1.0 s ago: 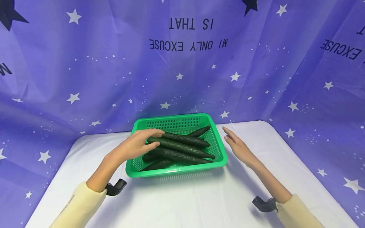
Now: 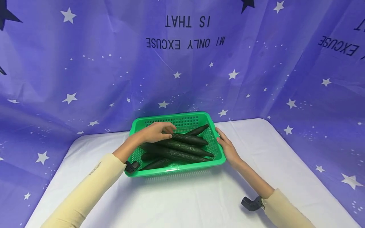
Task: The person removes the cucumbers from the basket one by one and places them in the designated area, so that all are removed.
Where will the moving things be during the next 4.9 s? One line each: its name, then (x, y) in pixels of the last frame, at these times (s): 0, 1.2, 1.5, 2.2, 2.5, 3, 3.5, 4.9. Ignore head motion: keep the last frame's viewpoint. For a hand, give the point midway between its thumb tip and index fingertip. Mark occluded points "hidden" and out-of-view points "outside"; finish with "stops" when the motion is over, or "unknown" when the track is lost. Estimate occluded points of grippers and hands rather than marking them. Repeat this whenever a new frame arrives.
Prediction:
dark green cucumber: (180, 137) (180, 137) (178, 129) (162, 116) (145, 122) (120, 138) (111, 156) (117, 164)
left hand: (173, 134) (182, 137) (180, 128) (166, 111) (151, 116) (123, 127) (113, 142) (119, 153)

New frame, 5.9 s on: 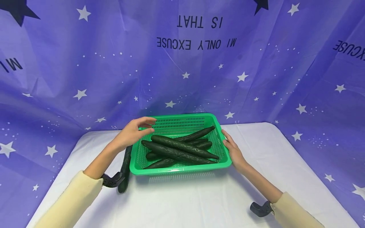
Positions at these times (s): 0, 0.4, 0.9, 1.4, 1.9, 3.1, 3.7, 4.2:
dark green cucumber: (184, 147) (184, 147) (184, 147) (184, 147) (185, 140) (129, 127) (110, 144) (106, 158)
left hand: (153, 126) (176, 135) (186, 144) (186, 148) (188, 141) (134, 122) (114, 135) (110, 147)

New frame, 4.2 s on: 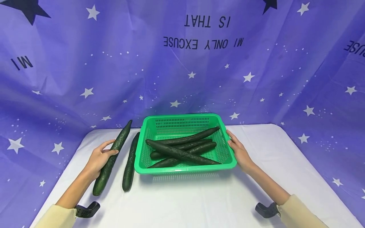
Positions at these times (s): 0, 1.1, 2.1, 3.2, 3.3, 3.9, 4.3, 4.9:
dark green cucumber: (111, 156) (120, 161) stops
left hand: (115, 146) (122, 150) (124, 151) (144, 130) (153, 132) (184, 145) (190, 151) (192, 157)

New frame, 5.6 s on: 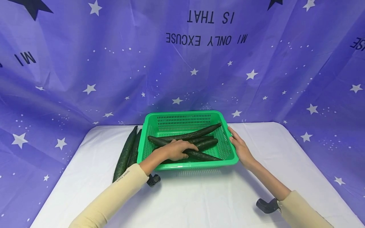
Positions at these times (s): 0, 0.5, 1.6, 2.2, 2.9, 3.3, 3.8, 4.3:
dark green cucumber: (184, 152) (186, 140) (131, 132) (111, 148) (113, 155) (114, 156) stops
left hand: (193, 154) (194, 142) (136, 126) (118, 134) (117, 140) (118, 142) stops

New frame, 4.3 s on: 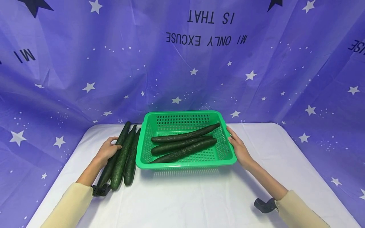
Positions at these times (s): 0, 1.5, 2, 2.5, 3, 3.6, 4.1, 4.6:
left hand: (117, 143) (164, 119) (183, 123) (188, 126) (189, 133) (188, 136) (187, 134) (186, 128)

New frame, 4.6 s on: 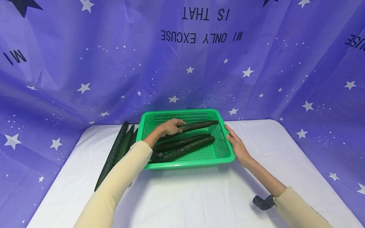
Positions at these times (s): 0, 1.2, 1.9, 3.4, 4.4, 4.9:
slender dark green cucumber: (182, 129) (151, 104) (120, 120) (98, 157) (100, 161) (100, 161)
left hand: (183, 127) (153, 101) (121, 115) (101, 147) (104, 149) (101, 141)

